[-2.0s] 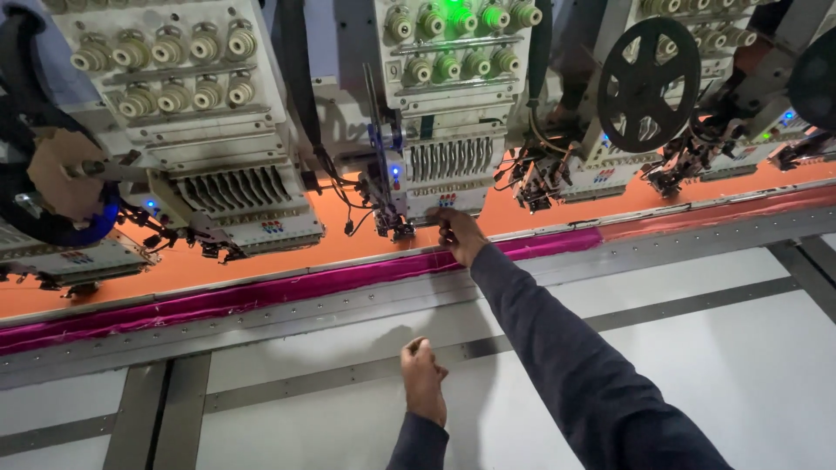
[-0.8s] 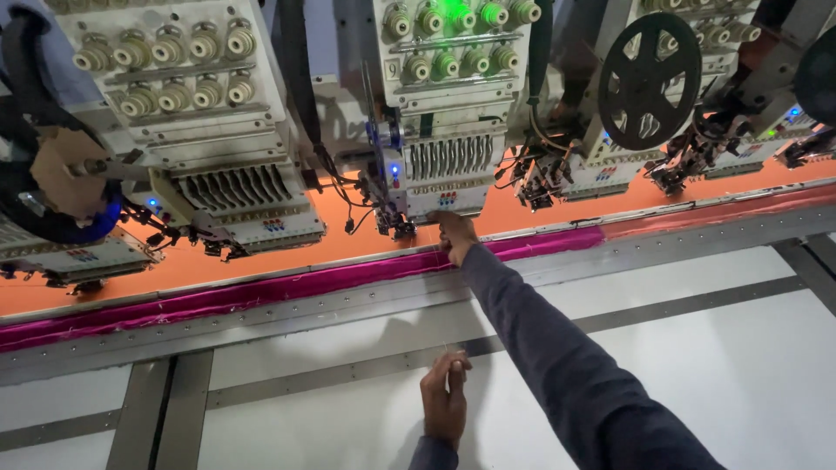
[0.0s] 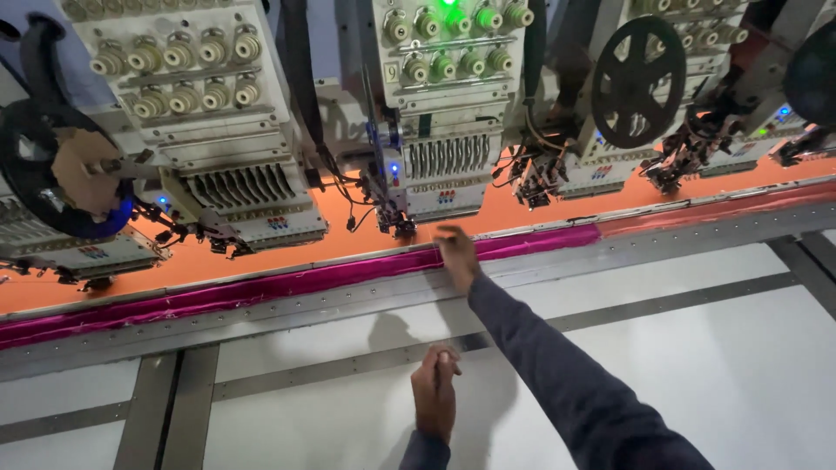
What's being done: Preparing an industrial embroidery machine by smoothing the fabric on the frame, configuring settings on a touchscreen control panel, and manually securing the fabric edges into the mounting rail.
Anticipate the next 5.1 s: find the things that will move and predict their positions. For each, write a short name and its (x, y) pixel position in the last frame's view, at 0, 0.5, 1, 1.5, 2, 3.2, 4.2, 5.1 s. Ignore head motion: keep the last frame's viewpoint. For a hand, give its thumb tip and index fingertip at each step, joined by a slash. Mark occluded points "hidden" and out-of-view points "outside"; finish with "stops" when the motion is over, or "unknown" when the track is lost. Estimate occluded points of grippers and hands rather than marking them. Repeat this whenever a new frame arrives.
thin white thread: (447, 346) (398, 400) outside outside outside hidden hidden hidden
left hand: (442, 352)/(458, 364) (377, 380)/(394, 380) outside outside outside unknown
right hand: (436, 243)/(436, 232) (447, 445)/(439, 460) (511, 467)/outside outside outside unknown

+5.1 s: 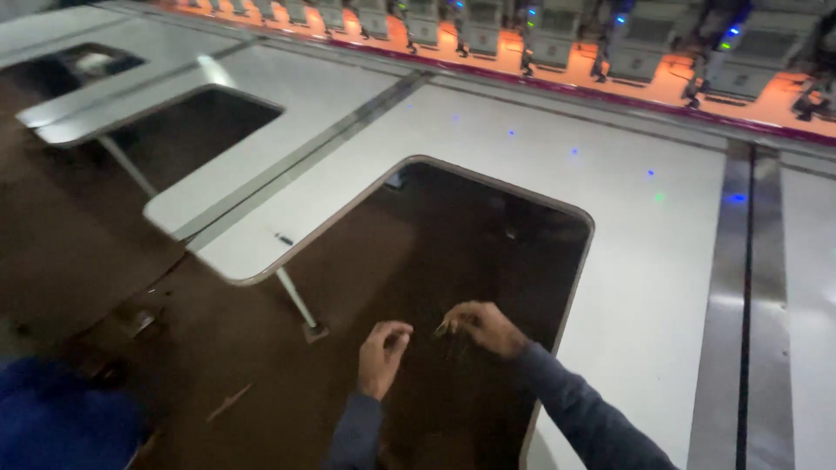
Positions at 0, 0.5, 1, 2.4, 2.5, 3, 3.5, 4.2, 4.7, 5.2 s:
left hand: (405, 334)/(412, 334) (692, 370)/(701, 370) outside (742, 112)/(749, 110) (742, 113)/(748, 112) (737, 114)/(743, 114) (733, 116)/(738, 115) (736, 116)/(742, 115) (744, 118)/(748, 121) (736, 122)/(746, 122)
right hand: (460, 321)/(446, 325) (806, 371)/(785, 352) outside (754, 104)/(750, 104) (754, 102)/(750, 102) (740, 109)/(747, 113) (727, 109)/(732, 110) (750, 104)/(743, 107) (747, 127)/(743, 125) (766, 105)/(761, 104)

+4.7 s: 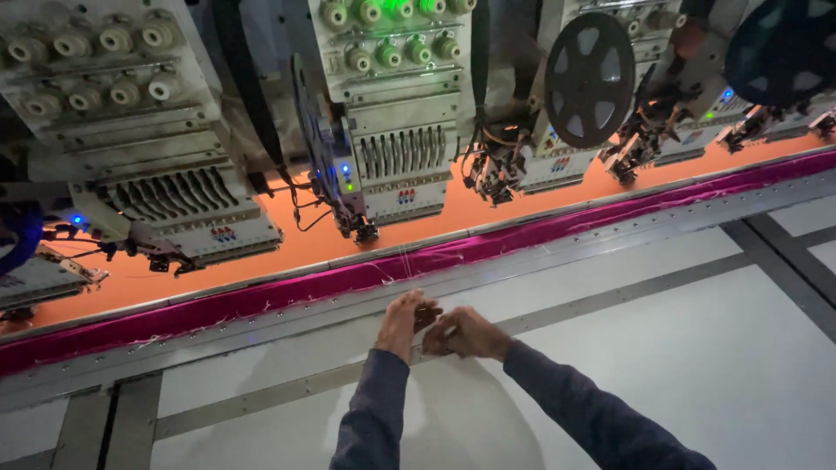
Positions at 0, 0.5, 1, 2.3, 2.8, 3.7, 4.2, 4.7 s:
thin white thread: (408, 268) (408, 271) (401, 276) (397, 279) (411, 368) stops
left hand: (416, 293)/(425, 288) (411, 343)/(427, 339) (425, 367)/(435, 377) (409, 379)/(422, 388) (418, 403)/(436, 406) (404, 402)/(421, 403) (413, 395)/(430, 398) (402, 407)/(421, 400)
right hand: (434, 340)/(424, 333) (435, 261)/(426, 263) (407, 239)/(404, 243) (410, 226)/(407, 214) (397, 249)/(397, 254) (404, 234)/(402, 236) (388, 220)/(398, 225) (403, 224)/(399, 213)

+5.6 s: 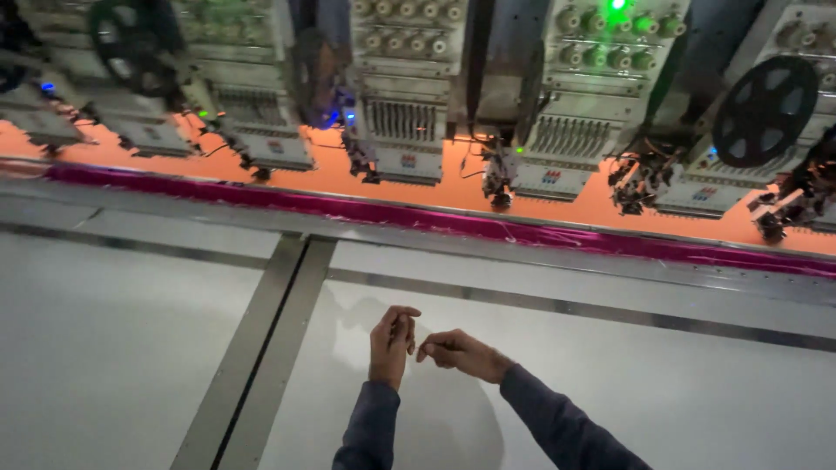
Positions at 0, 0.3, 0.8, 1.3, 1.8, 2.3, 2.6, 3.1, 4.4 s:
thin white thread: (414, 339) (377, 405) outside outside hidden hidden hidden hidden hidden
left hand: (405, 311)/(420, 316) (353, 400)/(370, 403) outside outside outside unknown
right hand: (426, 346)/(420, 361) (400, 388)/(399, 405) outside outside outside unknown

